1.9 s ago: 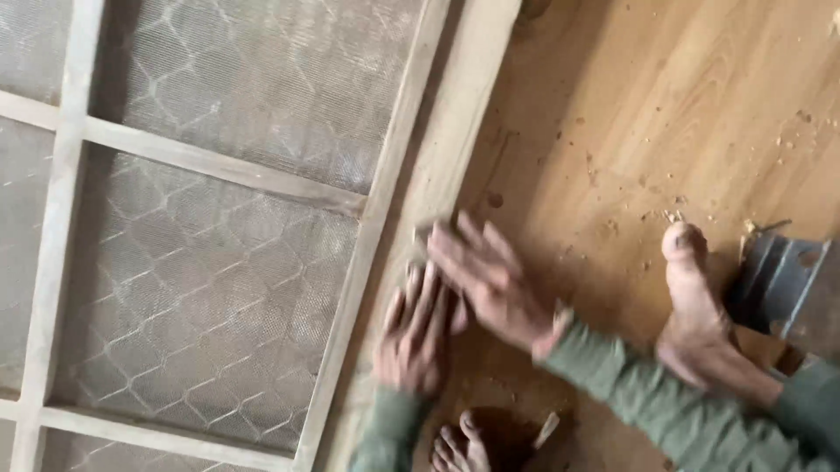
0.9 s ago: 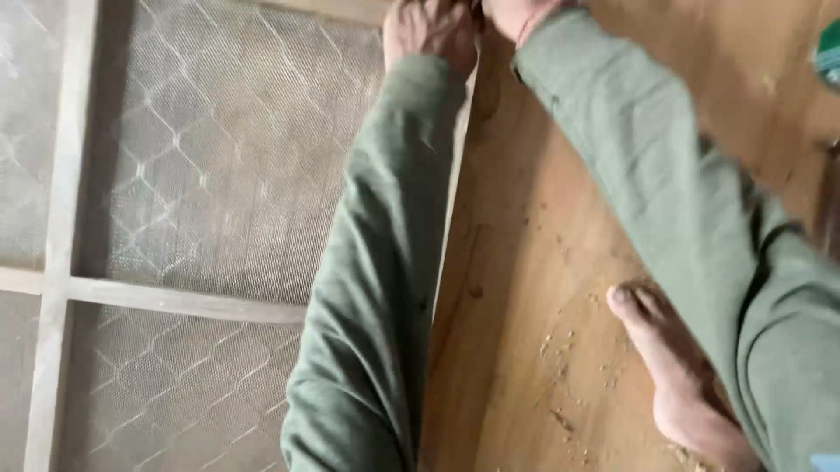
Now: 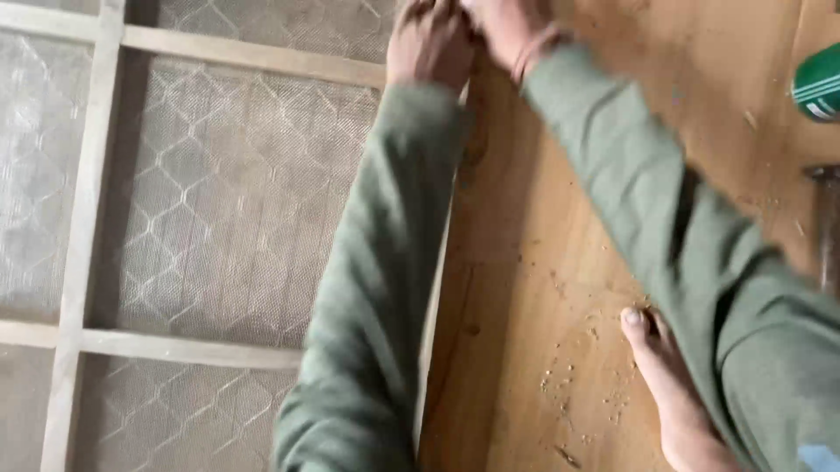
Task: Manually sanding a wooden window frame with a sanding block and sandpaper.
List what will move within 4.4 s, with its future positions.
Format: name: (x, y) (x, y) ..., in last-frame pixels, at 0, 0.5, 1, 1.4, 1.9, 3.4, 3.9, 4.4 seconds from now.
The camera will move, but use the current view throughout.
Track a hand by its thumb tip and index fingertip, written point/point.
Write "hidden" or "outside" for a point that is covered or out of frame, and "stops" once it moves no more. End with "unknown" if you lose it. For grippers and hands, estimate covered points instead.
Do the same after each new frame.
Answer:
folded pink-backed sandpaper: (397, 262) (418, 93) (420, 158) outside (436, 130) (414, 263) (426, 175) (311, 356)
small folded brown sandpaper: (396, 287) (408, 204) (422, 99) outside (420, 71) (399, 223) (399, 127) (350, 113)
left hand: (460, 47)/(454, 18) (433, 121)/(426, 78) (425, 194)/(416, 141) outside (454, 162)/(433, 114) (439, 272)/(410, 241) (431, 194)/(412, 161) (336, 381)/(297, 346)
right hand: (453, 15)/(458, 11) (449, 42)/(430, 3) (445, 134)/(396, 100) outside (447, 93)/(416, 73) (443, 234)/(401, 212) (439, 145)/(397, 124) (390, 132)/(362, 117)

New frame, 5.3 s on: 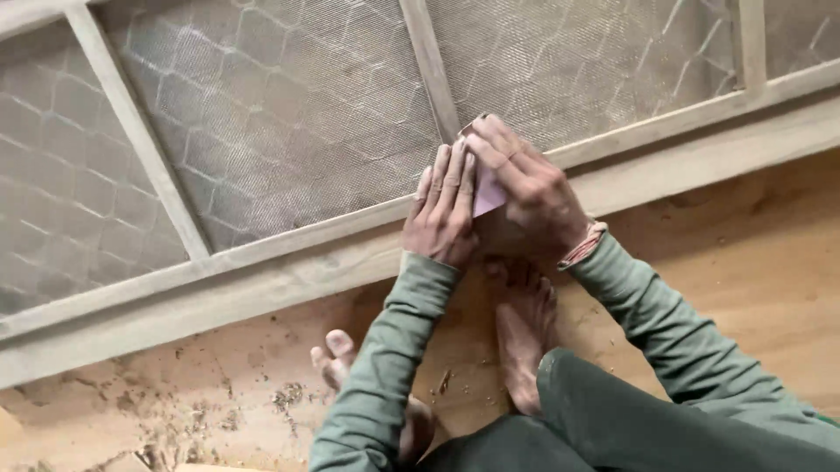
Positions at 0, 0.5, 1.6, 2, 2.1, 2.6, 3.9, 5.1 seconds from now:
folded pink-backed sandpaper: (478, 184) (467, 159) (486, 196) (464, 66) (472, 125) (475, 177) (492, 219) outside
small folded brown sandpaper: (483, 132) (467, 118) (420, 3) hidden hidden hidden (475, 99) (456, 167)
left hand: (462, 203)/(467, 155) (456, 174)/(449, 126) (463, 210)/(465, 156) (445, 111)/(449, 47) (451, 159)/(455, 103) (461, 203)/(450, 142) (473, 225)/(474, 192) (396, 12)/outside
right hand: (487, 179)/(471, 136) (482, 154)/(453, 119) (437, 36)/(401, 5) outside outside outside (506, 124)/(473, 87) (486, 205)/(451, 166)

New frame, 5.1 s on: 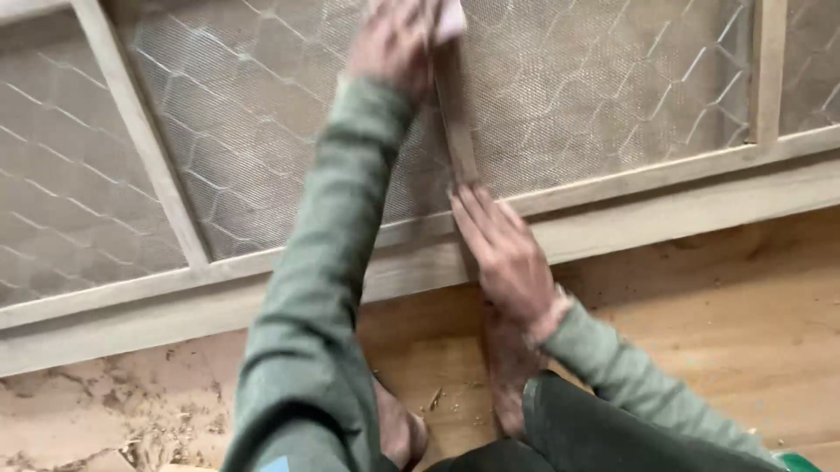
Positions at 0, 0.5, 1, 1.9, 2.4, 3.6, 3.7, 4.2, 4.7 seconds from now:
folded pink-backed sandpaper: (444, 16) (453, 56) (464, 88) outside outside outside outside (711, 172) (524, 214)
small folded brown sandpaper: (466, 199) (471, 203) (475, 172) outside outside outside outside (762, 170) (583, 190)
left hand: (416, 35)/outside (417, 69)/(438, 20) (447, 122)/(466, 76) outside outside outside outside (681, 199)/(721, 166) (502, 226)/(540, 202)
right hand: (493, 240)/(461, 199) (491, 239)/(463, 203) (489, 210)/(465, 177) outside outside outside outside (745, 216)/(753, 165) (583, 215)/(580, 179)

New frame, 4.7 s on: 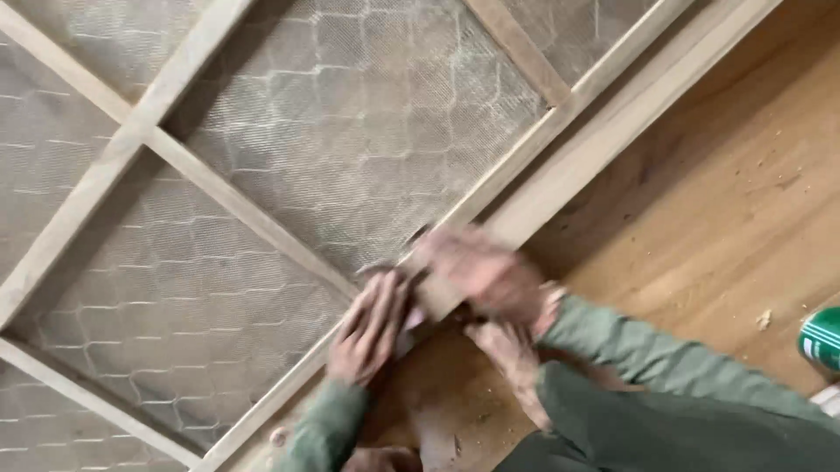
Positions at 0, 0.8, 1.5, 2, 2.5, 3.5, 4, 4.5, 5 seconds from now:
folded pink-backed sandpaper: (394, 295) (461, 231) (584, 118) (619, 67) outside (555, 154) (595, 115) (570, 81) outside
small folded brown sandpaper: (430, 245) (494, 167) (638, 56) (694, 12) outside outside (824, 23) (649, 52) (652, 36)
left hand: (383, 314)/(398, 280) (470, 258)/(471, 217) (583, 155)/(608, 112) (608, 118)/(635, 84) outside (543, 195)/(570, 158) (580, 159)/(609, 96) (541, 121)/(573, 57) outside
right hand: (446, 265)/(421, 240) (482, 223)/(477, 177) (627, 106)/(622, 54) (672, 65)/(690, 1) outside outside (823, 41)/(792, 4) (639, 106)/(638, 57) (635, 71)/(661, 21)

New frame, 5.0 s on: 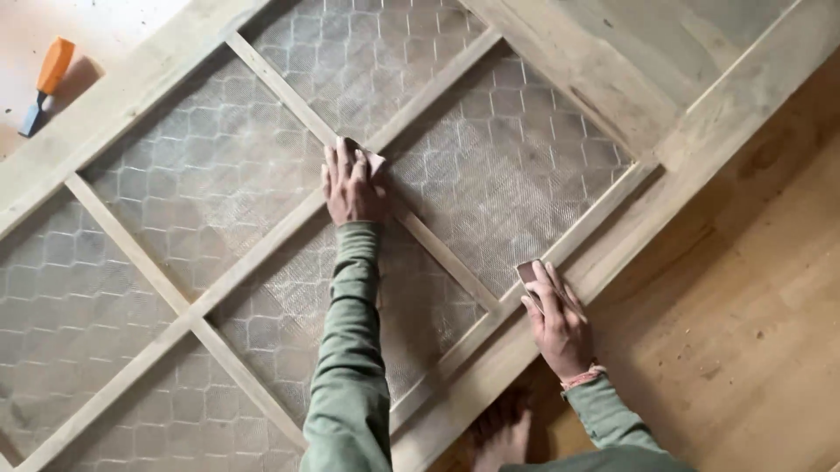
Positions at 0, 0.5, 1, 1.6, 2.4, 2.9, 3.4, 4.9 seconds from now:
folded pink-backed sandpaper: (364, 159) (507, 286) (518, 289) (525, 291) (512, 289) (516, 292) (277, 368) (136, 245)
small folded brown sandpaper: (532, 277) (638, 225) (675, 180) (714, 133) (653, 206) (683, 171) hidden (105, 141)
left hand: (372, 176)/(356, 148) (507, 324)/(519, 279) (516, 318)/(523, 277) (525, 321)/(532, 281) (516, 315)/(517, 280) (522, 315)/(523, 283) (294, 369)/(277, 348) (149, 251)/(125, 231)
right hand: (526, 297)/(534, 270) (600, 246)/(626, 214) (670, 158)/(671, 185) (688, 155)/(706, 128) (624, 228)/(652, 192) (681, 190)/(683, 177) unknown

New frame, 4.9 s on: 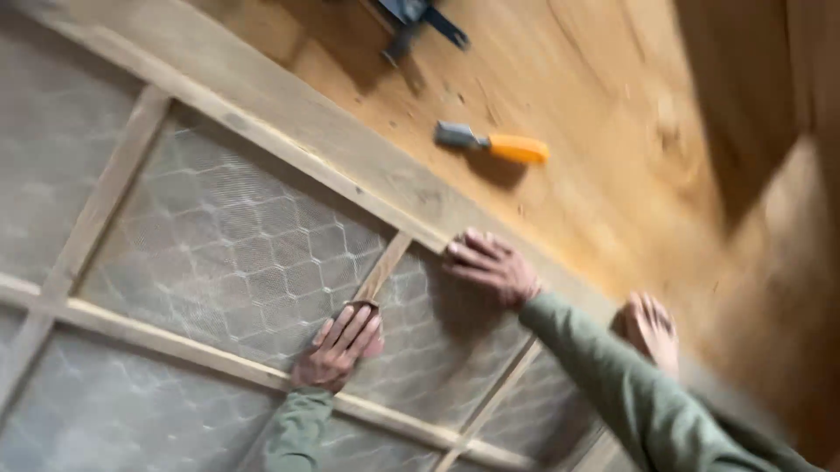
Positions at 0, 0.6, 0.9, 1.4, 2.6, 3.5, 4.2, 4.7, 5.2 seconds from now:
folded pink-backed sandpaper: (366, 325) (371, 316) (412, 307) (535, 261) (469, 228) (533, 273) (542, 286) (491, 247) (460, 247)
small folded brown sandpaper: (458, 249) (464, 245) (475, 268) (473, 246) (445, 225) (507, 262) (526, 277) (473, 238) (449, 248)
left hand: (364, 337)/(377, 312) (376, 338)/(379, 315) (422, 312)/(402, 306) (551, 255)/(526, 264) (486, 229)/(462, 231) (542, 270)/(515, 273) (558, 273)/(533, 282) (510, 235)/(484, 242) (479, 241)/(452, 254)
right hand: (480, 273)/(449, 260) (481, 274)/(448, 265) (487, 293)/(460, 284) (489, 226)/(464, 242) (471, 217)/(451, 236) (530, 236)/(508, 267) (546, 260)/(525, 284) (500, 218)/(479, 246) (472, 232)/(456, 260)

